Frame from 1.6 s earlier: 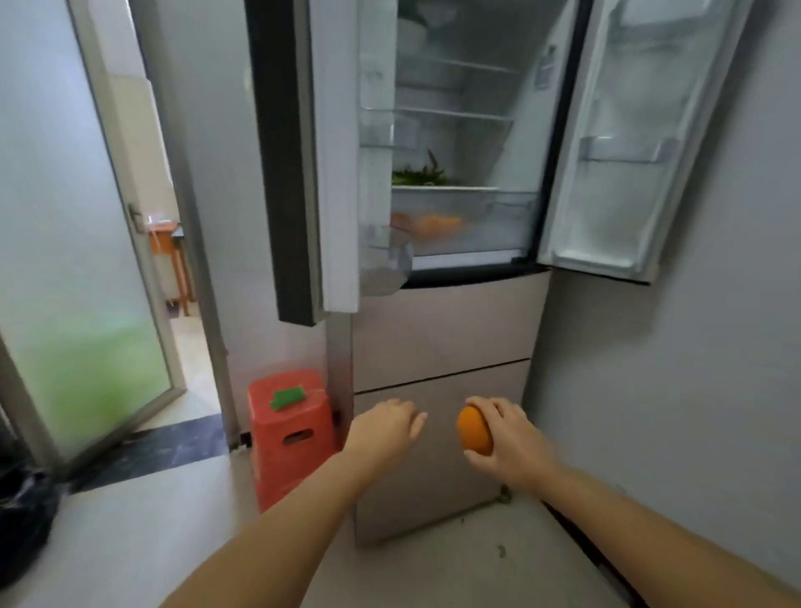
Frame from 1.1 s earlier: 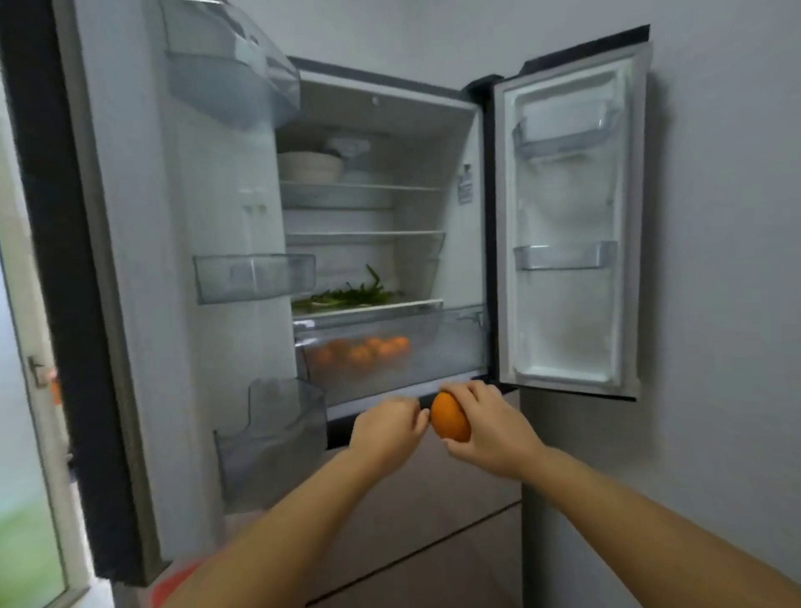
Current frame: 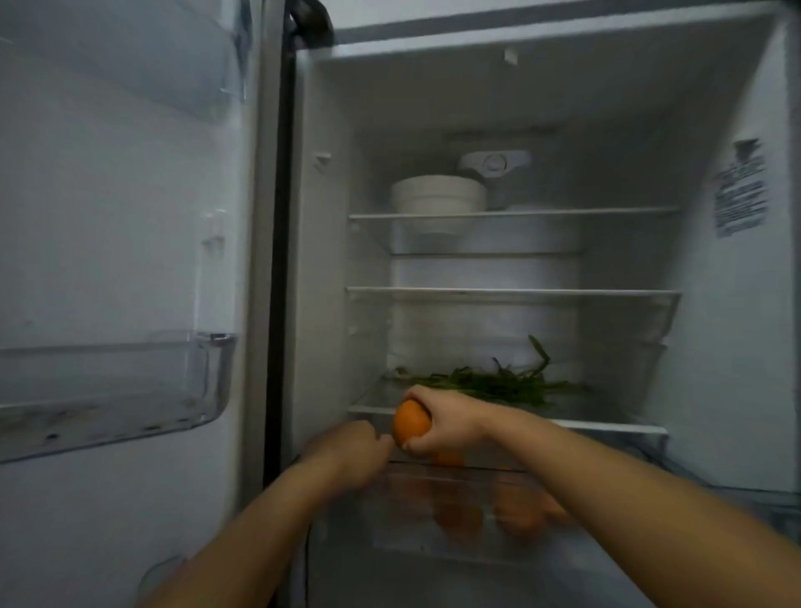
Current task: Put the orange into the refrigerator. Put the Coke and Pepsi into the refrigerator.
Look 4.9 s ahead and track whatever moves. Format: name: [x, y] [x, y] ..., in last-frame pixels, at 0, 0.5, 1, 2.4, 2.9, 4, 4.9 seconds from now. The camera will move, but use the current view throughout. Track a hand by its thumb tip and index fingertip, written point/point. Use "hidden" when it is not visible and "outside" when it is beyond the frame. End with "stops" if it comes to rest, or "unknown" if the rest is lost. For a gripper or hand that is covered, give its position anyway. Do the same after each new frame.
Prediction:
orange: [412, 422] [420, 440] [427, 457] [427, 457] [427, 457] hidden hidden
clear refrigerator drawer: [526, 533] [488, 545] [492, 553] [502, 484] [495, 477] [495, 477] hidden
left hand: [400, 435]/[383, 462] [377, 442]/[363, 462] [379, 446]/[359, 480] [432, 409]/[433, 397] [435, 410]/[430, 393] unknown

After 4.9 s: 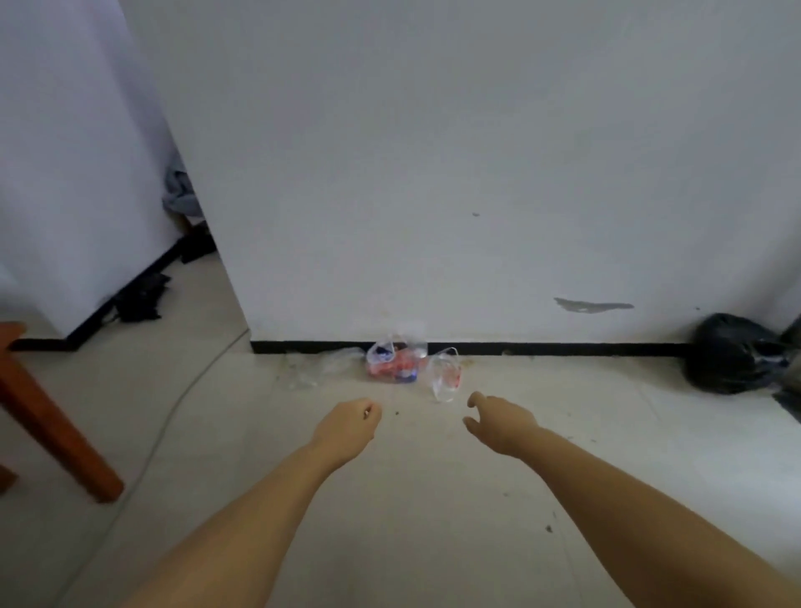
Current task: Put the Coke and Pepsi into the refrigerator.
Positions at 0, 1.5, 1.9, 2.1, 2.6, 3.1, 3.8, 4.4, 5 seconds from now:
clear plastic bag with red print: hidden hidden [394, 355] [394, 361] [397, 366] [391, 364] [392, 369] [396, 378] [392, 371]
left hand: [374, 406]/[370, 427] [395, 323]/[398, 326] [400, 365]/[400, 366] [384, 371]/[386, 373] [384, 367]/[387, 365] [370, 357]/[366, 365] [383, 358]/[380, 359] [385, 356]/[382, 359] [392, 387]/[401, 380]
right hand: [463, 415]/[470, 400] [408, 317]/[405, 322] [401, 359]/[396, 359] [401, 364]/[404, 368] [425, 361]/[427, 367] [413, 352]/[416, 357] [406, 358]/[407, 354] [416, 360]/[418, 364] [411, 370]/[415, 360]

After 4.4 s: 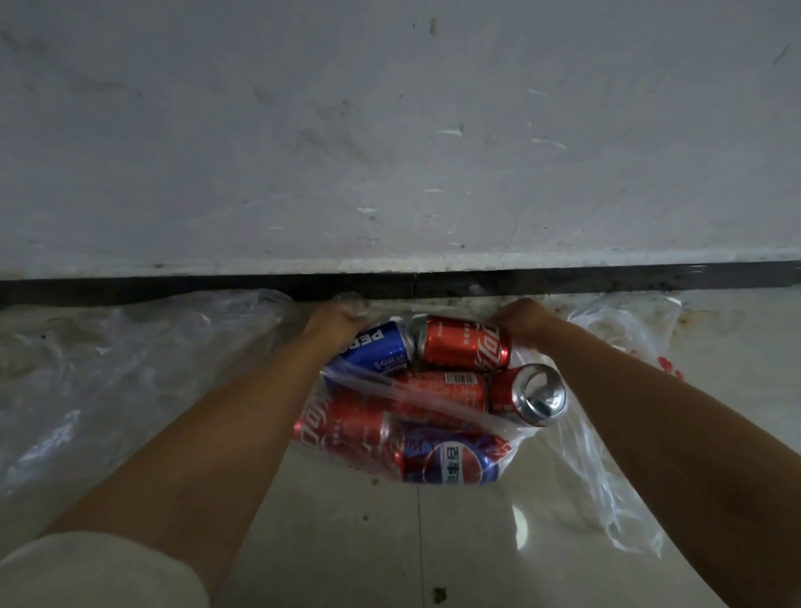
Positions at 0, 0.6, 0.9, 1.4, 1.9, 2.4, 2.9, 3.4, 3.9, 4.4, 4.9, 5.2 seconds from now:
clear plastic bag with red print: [419, 395] [407, 400] [408, 399] [399, 405] [412, 407] stops
red Coke can: [344, 425] [344, 425] [344, 425] [327, 437] [335, 426] [351, 455] hidden hidden hidden hidden hidden hidden
red Coke can: [528, 394] [518, 415] [520, 410] [534, 414] [508, 425] [503, 434] [626, 442] hidden hidden hidden hidden hidden
left hand: [373, 312]/[363, 311] [421, 511]/[452, 462] [364, 530]/[394, 500] [287, 393]/[287, 386] [342, 351]/[343, 348] [394, 411]/[364, 391] [410, 367]/[377, 314] unknown
right hand: [490, 323]/[494, 328] [500, 428]/[506, 361] [503, 421]/[520, 358] [509, 420]/[540, 368] [491, 431]/[517, 368] [507, 437]/[511, 392] [473, 451]/[527, 343] unknown

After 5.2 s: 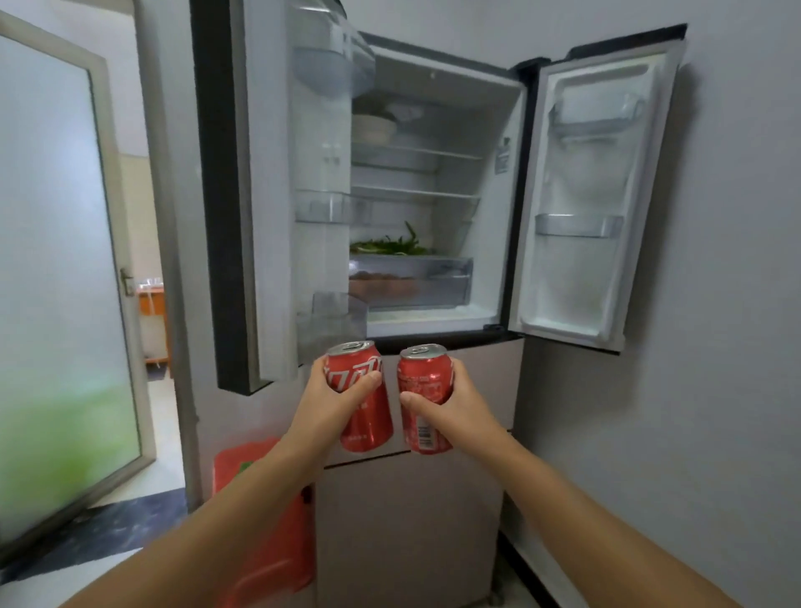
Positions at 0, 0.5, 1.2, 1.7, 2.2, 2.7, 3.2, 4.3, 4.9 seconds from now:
red Coke can: [358, 396] [331, 277] [320, 328] [331, 321] [322, 328] stops
red Coke can: [425, 399] [375, 269] [353, 308] [352, 307] hidden hidden hidden hidden hidden
left hand: [380, 373]/[351, 350] [356, 273]/[329, 245] [347, 303]/[324, 289] [342, 307]/[326, 287] outside unknown
right hand: [400, 392]/[425, 357] [360, 267]/[377, 250] [340, 304]/[346, 288] [351, 288]/[349, 272] [113, 523]/[71, 501] unknown

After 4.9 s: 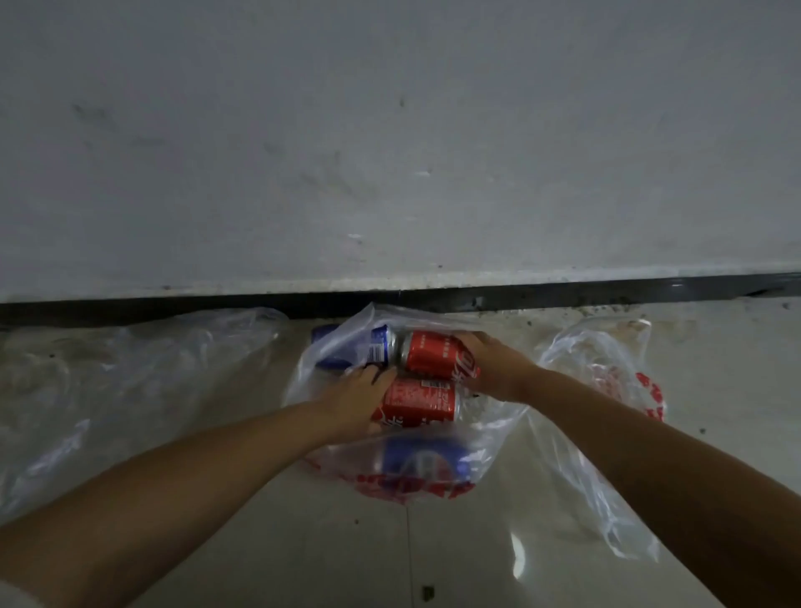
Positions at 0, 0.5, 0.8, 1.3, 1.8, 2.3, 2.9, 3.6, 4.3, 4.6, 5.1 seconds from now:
red Coke can: [417, 401] [397, 395] [387, 384] [382, 364] [591, 280] hidden hidden hidden hidden hidden hidden
red Coke can: [441, 355] [445, 356] [436, 350] [444, 338] outside hidden hidden hidden hidden hidden hidden
left hand: [395, 424]/[398, 368] [400, 416]/[388, 370] [405, 417]/[394, 361] [410, 379]/[382, 341] unknown
right hand: [453, 382]/[449, 332] [454, 385]/[463, 333] [418, 371]/[438, 323] [423, 364]/[442, 312] outside unknown

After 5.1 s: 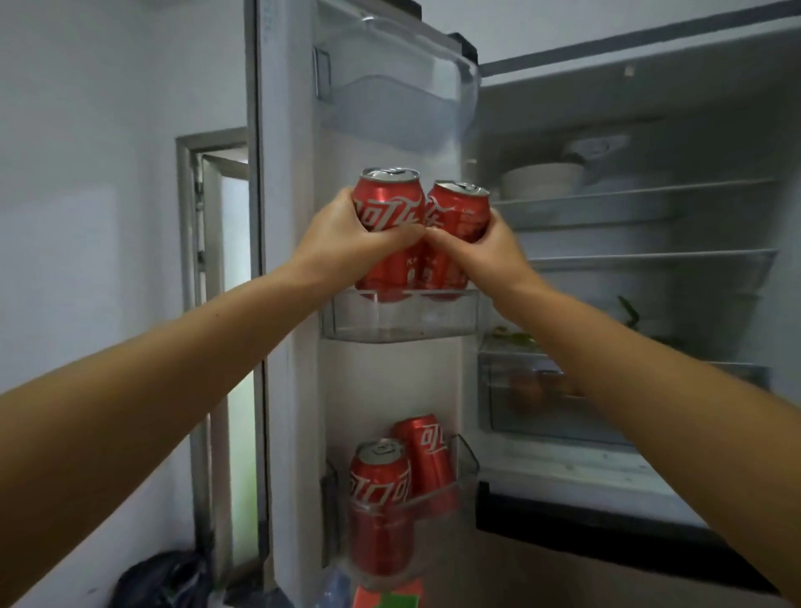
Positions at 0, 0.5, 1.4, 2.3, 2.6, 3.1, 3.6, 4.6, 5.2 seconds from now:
red Coke can: [388, 233] [377, 274] [381, 271] hidden hidden hidden hidden hidden hidden
red Coke can: [451, 238] [437, 271] [440, 270] hidden hidden hidden hidden hidden hidden
left hand: [422, 229]/[389, 200] [416, 256]/[364, 230] outside unknown
right hand: [424, 238]/[448, 221] [410, 254]/[434, 237] outside unknown

